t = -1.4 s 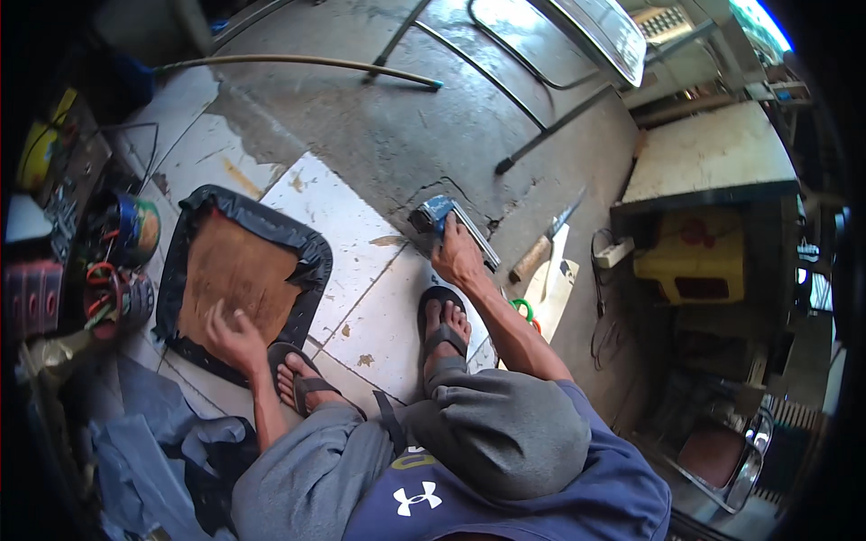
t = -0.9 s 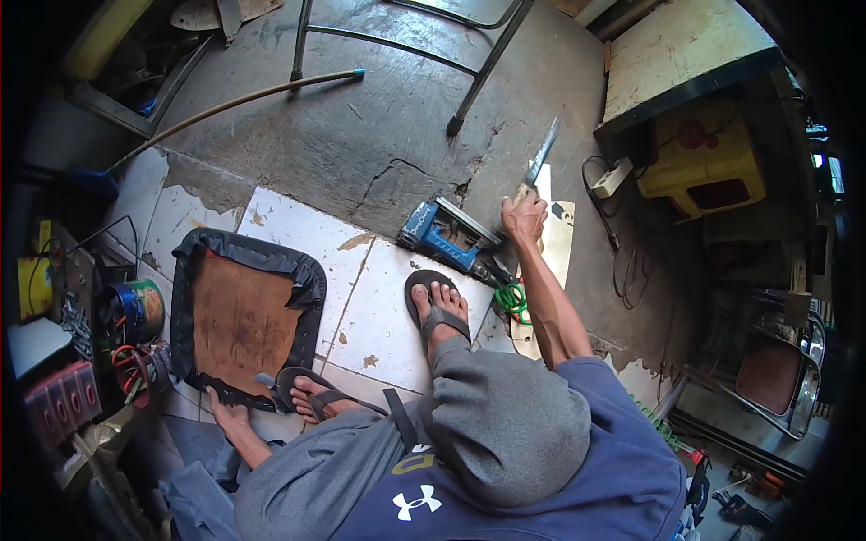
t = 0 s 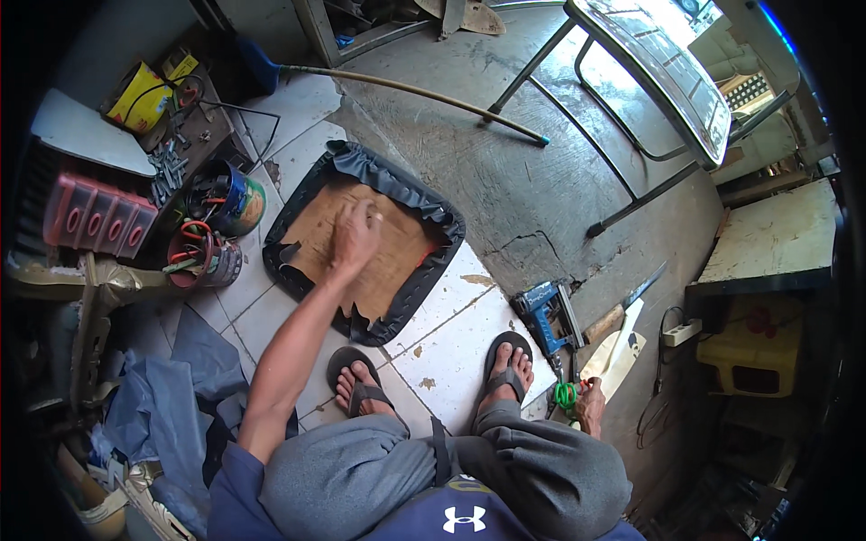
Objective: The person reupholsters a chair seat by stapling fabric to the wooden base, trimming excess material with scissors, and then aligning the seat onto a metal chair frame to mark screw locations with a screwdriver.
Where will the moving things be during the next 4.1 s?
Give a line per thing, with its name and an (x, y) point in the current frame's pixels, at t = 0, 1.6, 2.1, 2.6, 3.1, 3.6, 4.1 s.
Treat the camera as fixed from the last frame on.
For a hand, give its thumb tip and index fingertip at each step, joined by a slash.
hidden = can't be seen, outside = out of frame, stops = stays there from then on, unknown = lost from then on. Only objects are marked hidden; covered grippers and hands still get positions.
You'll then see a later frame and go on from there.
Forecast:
black padded seat with wooden base: (363, 243) (354, 270) (350, 275) (354, 273) (360, 276) (359, 277) (386, 264)
orange-handled scissors: (585, 388) (420, 311) (404, 328) (401, 340) (391, 351) (386, 361) (427, 356)
long black vinyl offcut strip: hidden hidden hidden hidden (375, 330) (367, 337) (412, 324)
left hand: (388, 218)/(378, 201) (382, 336)/(384, 329) (382, 336)/(384, 332) (393, 333)/(393, 328) (341, 368)/(346, 349) (349, 372)/(352, 366) (390, 351)/(390, 345)
right hand: (585, 392)/(591, 387) (441, 306)/(436, 289) (425, 323)/(414, 309) (413, 344)/(405, 330) (421, 353)/(410, 341) (412, 366)/(400, 348) (444, 369)/(448, 346)

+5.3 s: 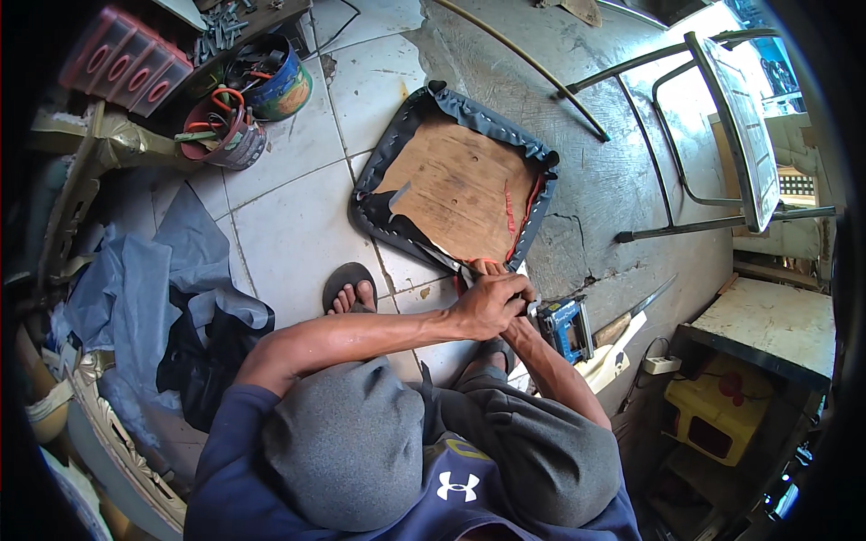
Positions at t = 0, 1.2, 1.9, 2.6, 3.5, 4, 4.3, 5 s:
black padded seat with wooden base: (455, 183) (470, 189) (479, 191) (503, 192) (523, 211) (466, 187) (451, 178) (479, 176)
orange-handled scissors: (460, 269) (442, 280) (449, 280) (492, 291) (456, 269) (452, 274) (451, 271) (494, 293)
long black vinyl offcut strip: (521, 300) (469, 208) (511, 246) (565, 243) (557, 227) (506, 174) (506, 174) (524, 171)
left hand: (522, 305)/(528, 299) (431, 271)/(433, 264) (483, 296)/(497, 289) (557, 345)/(563, 338) (508, 241)/(530, 208) (395, 261)/(405, 251) (416, 261)/(423, 255) (492, 263)/(494, 254)
right hand: (465, 290)/(472, 272) (448, 288)/(456, 270) (471, 323)/(480, 313) (478, 285)/(497, 274) (458, 280)/(469, 266) (471, 284)/(472, 270) (458, 288)/(469, 261) (489, 312)/(509, 293)

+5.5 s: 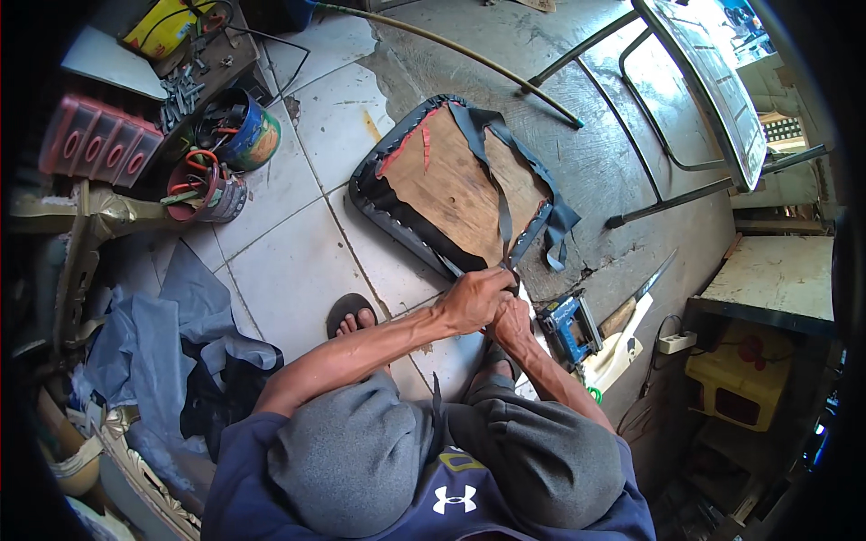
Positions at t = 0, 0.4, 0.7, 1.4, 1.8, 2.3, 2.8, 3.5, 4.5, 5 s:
black padded seat with wooden base: (455, 187) (466, 197) (478, 203) (436, 198) (434, 197) (440, 196) (449, 191) (456, 190) stops
orange-handled scissors: (454, 283) (426, 267) (438, 289) (483, 279) (456, 289) (477, 303) (481, 310) (485, 307) (455, 267) (460, 301)
long black vinyl offcut strip: (494, 183) (490, 224) (475, 172) (475, 172) (475, 172) (475, 172) (475, 172) (474, 161) (471, 158) (479, 168)
left hand: (505, 297)/(508, 288) (553, 349)/(559, 336) (412, 278)/(454, 233) (402, 292)/(417, 279) (401, 288)/(418, 282) (429, 287)/(443, 281) (451, 285)/(465, 276) (462, 285)/(475, 274) (482, 286)/(493, 278) (481, 237)/(494, 225)
right hand: (480, 314)/(489, 304) (429, 268)/(440, 251) (444, 304)/(453, 290) (493, 295)/(500, 274) (478, 301)/(474, 280) (486, 315)/(488, 296) (480, 321)/(496, 303) (483, 323)/(502, 305) (472, 298)/(475, 288) (468, 294)/(479, 286)

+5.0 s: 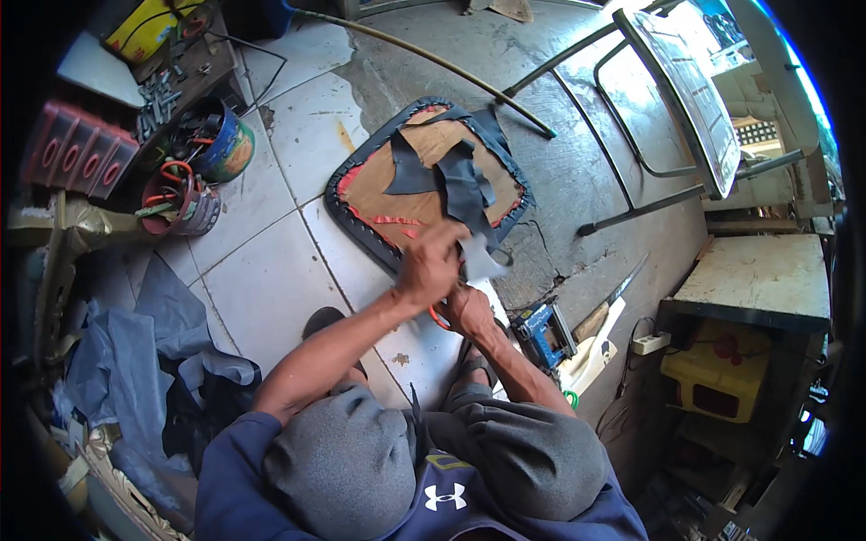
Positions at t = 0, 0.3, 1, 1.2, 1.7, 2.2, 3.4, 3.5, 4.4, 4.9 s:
black padded seat with wooden base: (428, 192) (428, 192) (428, 192) (428, 192) (430, 196) (393, 240) (382, 288) (381, 284) (722, 76) (697, 100)
orange-handled scissors: (438, 311) (492, 323) (596, 352) (590, 348) stops
long black vinyl offcut strip: (460, 183) (472, 170) (210, 304) (214, 310) stops
left hand: (460, 249)/(473, 237) (466, 196)/(453, 161) (219, 326)/(199, 310) (272, 312)/(236, 281) (336, 193)/(324, 187) (278, 280)/(277, 267) (275, 323)/(274, 300) (273, 322)/(273, 301) (411, 269)/(413, 265) (355, 248)/(360, 249)
right hand: (446, 304)/(456, 296) (489, 332)/(506, 335) (592, 353)/(606, 357) (534, 295)/(547, 280) (461, 284)/(481, 266) (502, 257)/(491, 253) (496, 250)/(481, 256) (492, 253)/(478, 253) (755, 206)/(776, 197) (517, 312)/(538, 295)

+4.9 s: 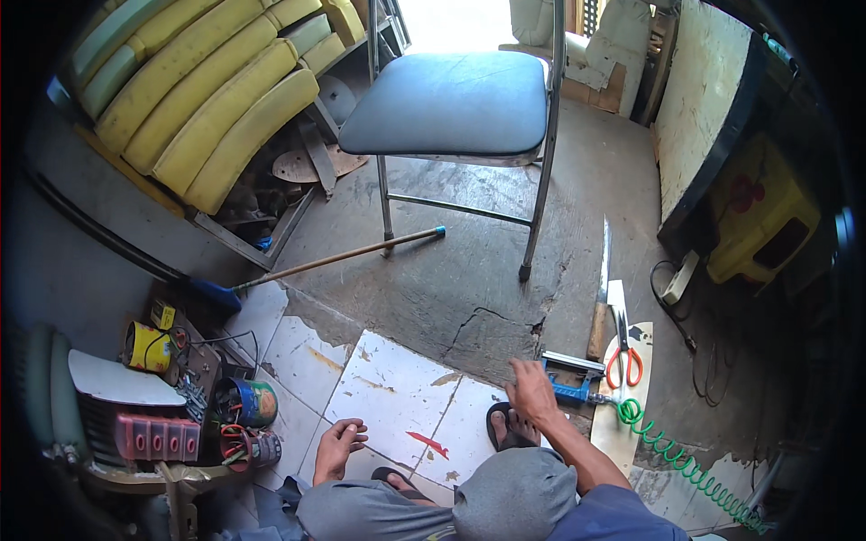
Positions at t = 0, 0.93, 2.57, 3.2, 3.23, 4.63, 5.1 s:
blue pneumatic staple gun: (570, 380) (631, 374) hidden (639, 377) stops
left hand: (353, 427)/(361, 424) (355, 189)/(338, 165) (257, 334)/(250, 324) (202, 391)/(199, 388) (201, 387)/(198, 383) (559, 302)/(559, 290) (582, 265)/(586, 261)
right hand: (506, 388)/(512, 363) (624, 401)/(637, 372) (569, 361)/(566, 352) (492, 338)/(493, 328) (497, 340)/(498, 332) (607, 378)/(611, 372) (677, 246)/(679, 237)

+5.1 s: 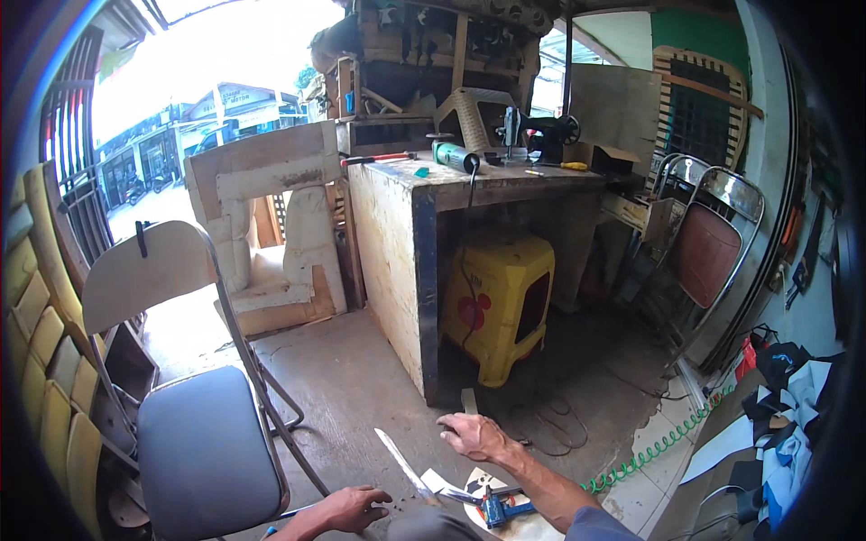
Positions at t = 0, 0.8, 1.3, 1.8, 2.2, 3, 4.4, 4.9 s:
black padded seat with wooden base: (206, 453) (206, 453) (206, 453) (206, 453) (203, 452) (182, 463) outside (208, 539)
metal folding chair: (203, 419) (203, 419) (203, 419) (203, 419) (211, 445) (216, 467) (245, 532) (247, 526)
yellow-handled screwdriver: (572, 166) (557, 168) (576, 173) (602, 181) (345, 463) (297, 424) (391, 526) (428, 508)
left hand: (386, 514)/(388, 502) (342, 493)/(334, 482) outside/(280, 540) (231, 495)/(207, 482) (235, 523)/(201, 493) (180, 529)/(165, 520) outside outside
right hand: (443, 435)/(441, 422) (555, 166)/(560, 159) unknown

